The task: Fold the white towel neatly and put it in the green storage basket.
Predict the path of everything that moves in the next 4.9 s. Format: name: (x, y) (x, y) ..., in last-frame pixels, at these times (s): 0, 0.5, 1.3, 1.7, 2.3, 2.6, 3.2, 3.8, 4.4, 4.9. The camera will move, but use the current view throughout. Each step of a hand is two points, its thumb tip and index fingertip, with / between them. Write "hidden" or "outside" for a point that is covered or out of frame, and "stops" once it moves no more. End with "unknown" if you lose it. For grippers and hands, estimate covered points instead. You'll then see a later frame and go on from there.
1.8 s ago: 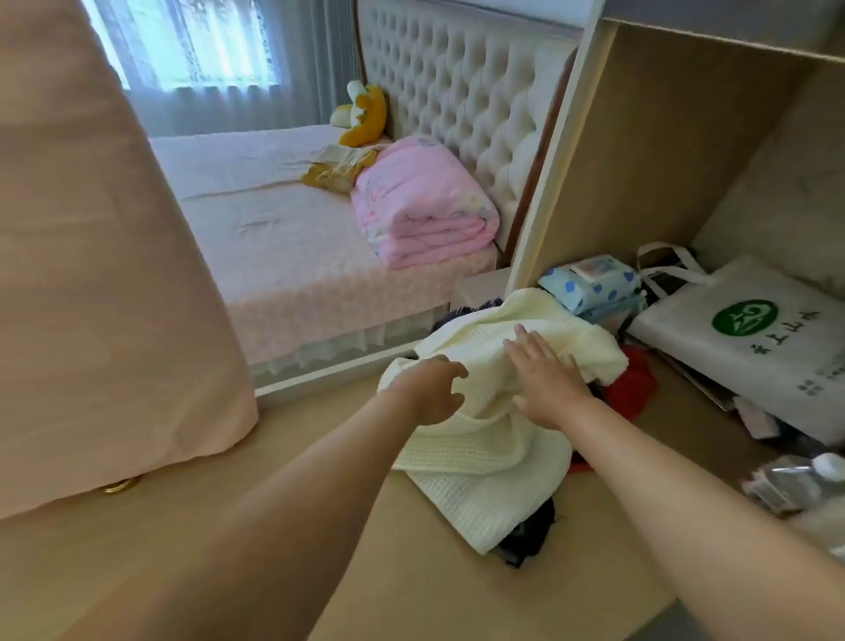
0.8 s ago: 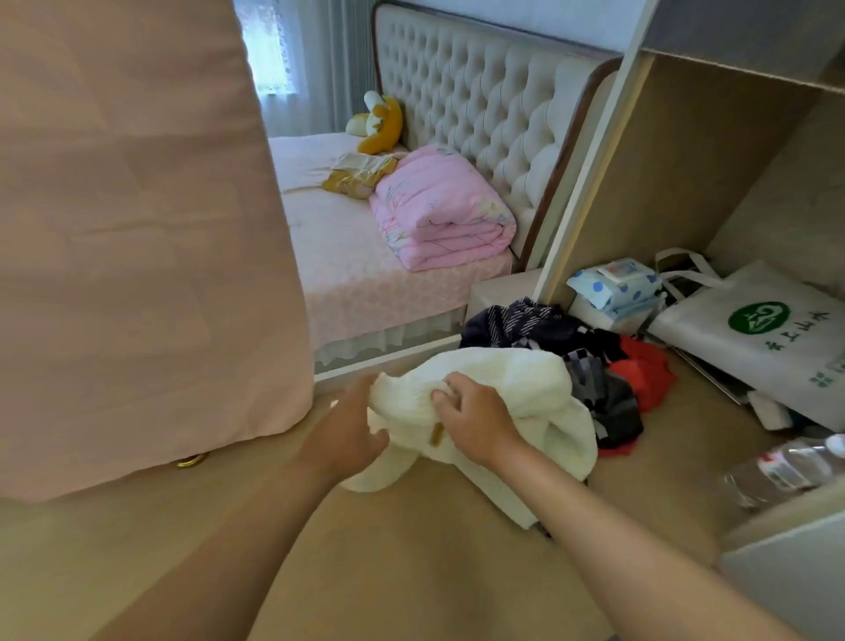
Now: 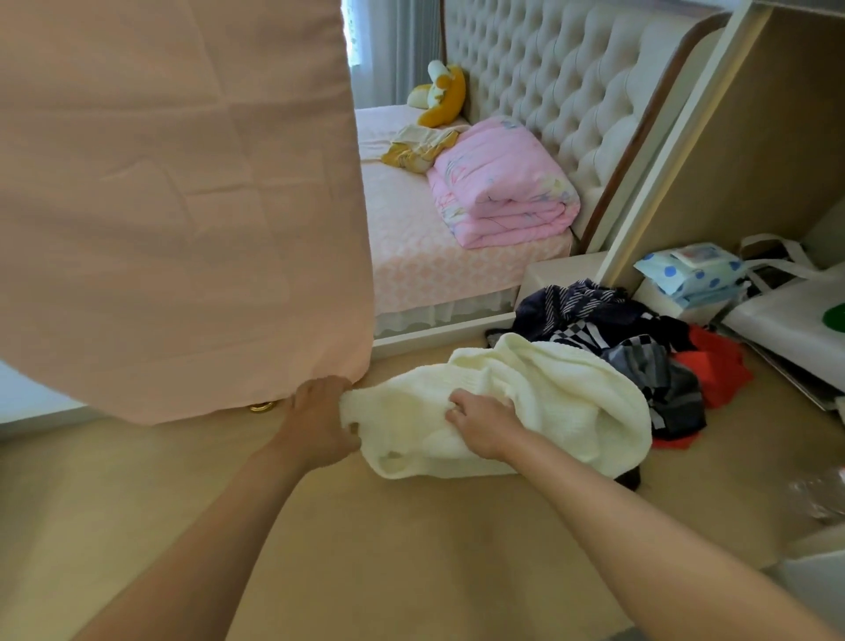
white waffle-knit towel: (502, 403) (412, 450) (306, 482) (299, 460) (325, 446) (314, 452) (305, 470) (280, 478) (290, 536) (341, 505)
left hand: (359, 433)/(354, 389) (226, 445)/(220, 398) (233, 525)/(243, 475) (213, 438)/(223, 430) (258, 523)/(274, 502) (209, 492)/(236, 472) (198, 579)/(221, 545) (119, 516)/(145, 512) (233, 580)/(232, 524) (346, 538)/(333, 461)
right hand: (450, 407)/(446, 409) (293, 480)/(307, 431) (369, 481)/(355, 441) (360, 387)/(360, 383) (366, 481)/(355, 471) (389, 483)/(372, 491) (332, 541)/(325, 532) (359, 513)/(345, 518) (356, 565)/(351, 507) (387, 490)/(380, 446)

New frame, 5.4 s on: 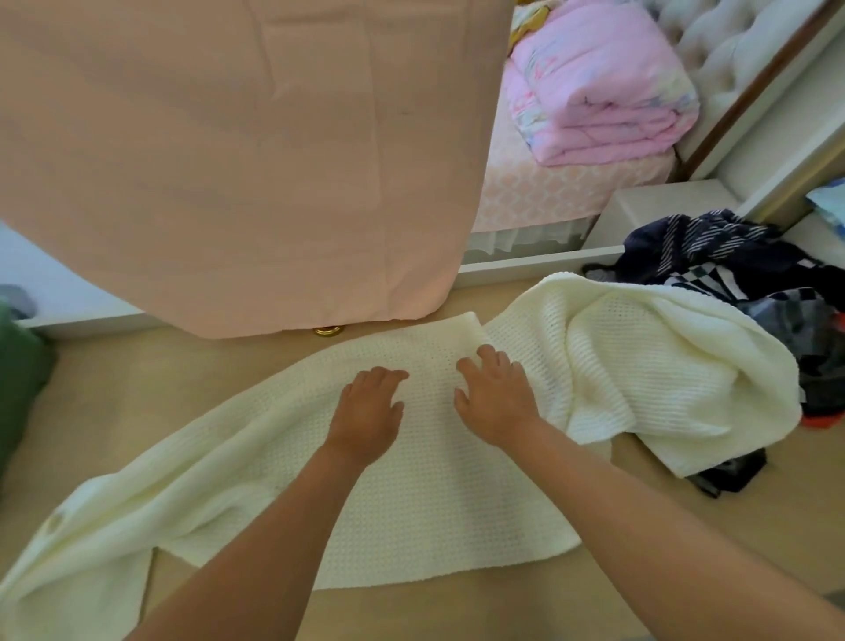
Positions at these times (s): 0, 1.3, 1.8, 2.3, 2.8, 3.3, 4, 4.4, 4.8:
white waffle-knit towel: (429, 443) (296, 445) (320, 449) (303, 462) (294, 478) (262, 484) (414, 469) (489, 430) (432, 430)
left hand: (400, 399)/(405, 365) (41, 407)/(40, 376) (81, 548)/(75, 510) outside outside outside/(6, 554) (321, 474)/(321, 406) (372, 486)/(366, 433) (312, 490)/(269, 448)
right hand: (457, 389)/(464, 368) (190, 399)/(173, 342) (174, 544)/(173, 516) (141, 548)/(153, 531) (118, 520)/(124, 507) (71, 500)/(30, 481) (360, 404)/(360, 384) (439, 461)/(437, 417) (350, 504)/(342, 444)

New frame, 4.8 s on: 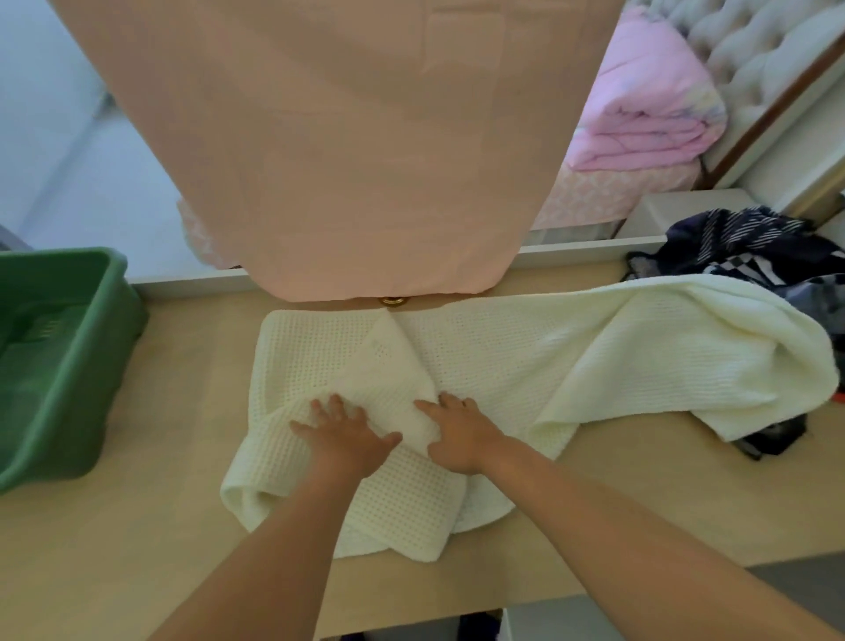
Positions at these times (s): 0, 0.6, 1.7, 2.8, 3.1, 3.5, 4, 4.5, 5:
white waffle-knit towel: (495, 390) (430, 423) (522, 398) (584, 355) (639, 369) (653, 319) (653, 319) (583, 326) (529, 350)
bundle of dark patterned scarves: (753, 258) (753, 258) (753, 258) (753, 258) (753, 258) (807, 292) (817, 273) (812, 286) (812, 286)
left hand: (396, 432)/(351, 397) (409, 415)/(413, 387) (590, 401)/(583, 384) (649, 337)/(668, 348) (675, 315)/(686, 321) (702, 319)/(708, 304) (724, 273)/(735, 229) (632, 344)/(580, 342) (661, 278)/(650, 267)
right hand: (430, 445)/(419, 395) (476, 442)/(474, 403) (658, 376)/(654, 371) (686, 349)/(674, 362) (758, 388)/(734, 331) (782, 350)/(754, 339) (768, 305)/(749, 266) (641, 355)/(640, 349) (743, 305)/(751, 294)

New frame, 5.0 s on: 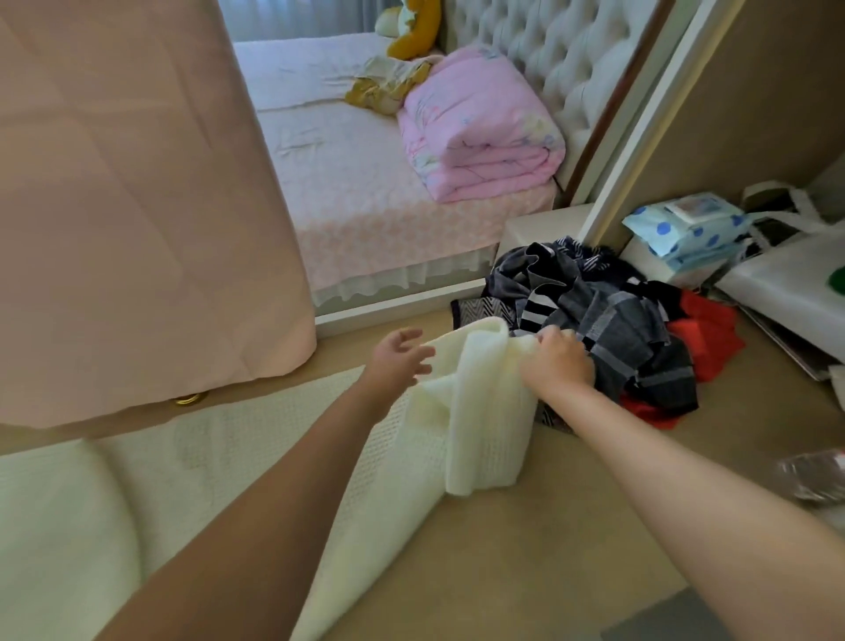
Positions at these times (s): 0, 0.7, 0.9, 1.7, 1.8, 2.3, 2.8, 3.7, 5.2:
white waffle-knit towel: (244, 482) (213, 511) (216, 522) (279, 572) (288, 564) (275, 577) (93, 622) (137, 577) outside
left hand: (429, 350)/(425, 336) (394, 479)/(391, 440) (425, 486)/(412, 435) (398, 526)/(394, 476) (408, 566)/(395, 494) (301, 524)/(305, 491) outside (110, 532)/(116, 486) outside
right hand: (529, 358)/(540, 343) (483, 411)/(480, 392) (497, 357)/(513, 290) (443, 496)/(457, 495) (433, 507)/(418, 473) (328, 504)/(335, 467) outside/(31, 552) (244, 441)/(242, 442) outside

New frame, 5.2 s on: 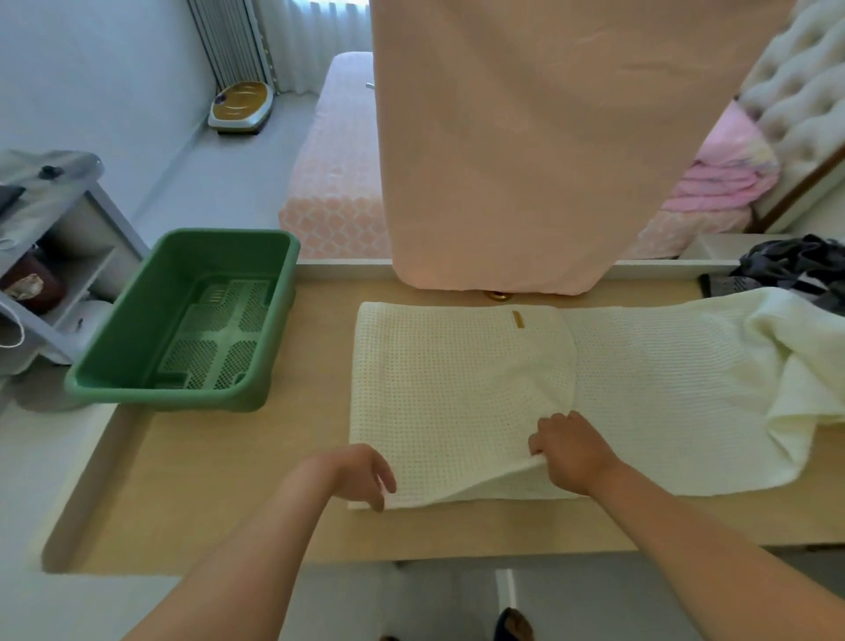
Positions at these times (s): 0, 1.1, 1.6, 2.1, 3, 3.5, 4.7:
white waffle-knit towel: (581, 397) (586, 398) (583, 392) (557, 389) (552, 383) (617, 370) (607, 379)
left hand: (381, 499)/(396, 490) (532, 411)/(522, 379) (494, 356)/(487, 329) (499, 365)/(483, 325) (657, 347)/(661, 333) (763, 384)/(778, 373) (660, 329)/(679, 326)
right hand: (559, 457)/(532, 454) (600, 410)/(608, 393) (551, 353)/(547, 326) (534, 362)/(550, 336) (747, 368)/(730, 355) (836, 380)/(829, 375) (762, 276)/(747, 284)

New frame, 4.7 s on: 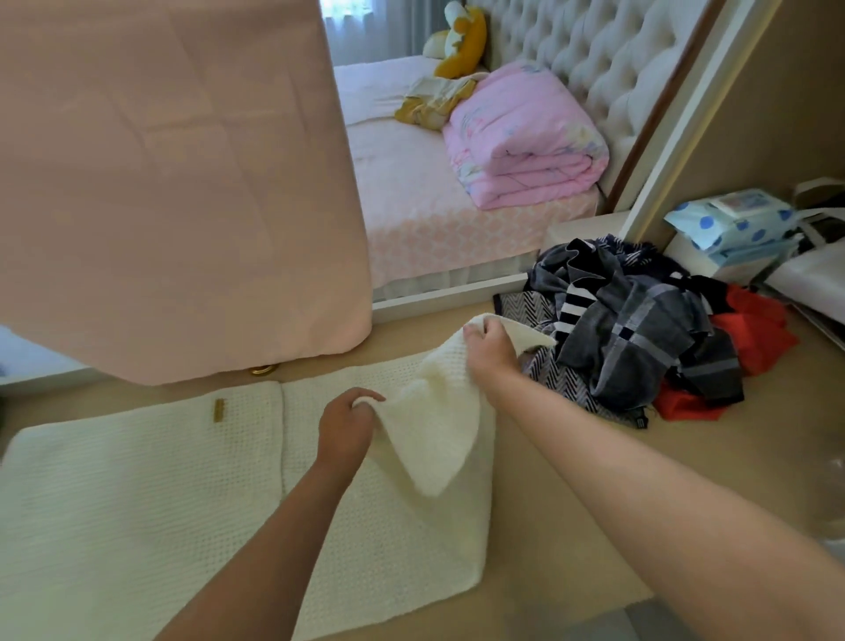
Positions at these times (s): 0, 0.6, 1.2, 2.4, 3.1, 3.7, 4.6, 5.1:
white waffle-knit towel: (277, 502) (188, 535) (182, 528) (181, 529) (153, 557) (112, 566) (168, 533) (150, 525)
left hand: (363, 411)/(385, 403) (210, 443)/(220, 452) (144, 442)/(117, 421) (235, 482)/(249, 469) (19, 533)/(23, 524) outside (113, 440)/(103, 415) outside
right hand: (473, 322)/(474, 328) (223, 464)/(230, 433) (264, 454)/(271, 431) (287, 501)/(291, 472) (222, 553)/(196, 532) outside (213, 443)/(200, 405) (211, 444)/(192, 391)

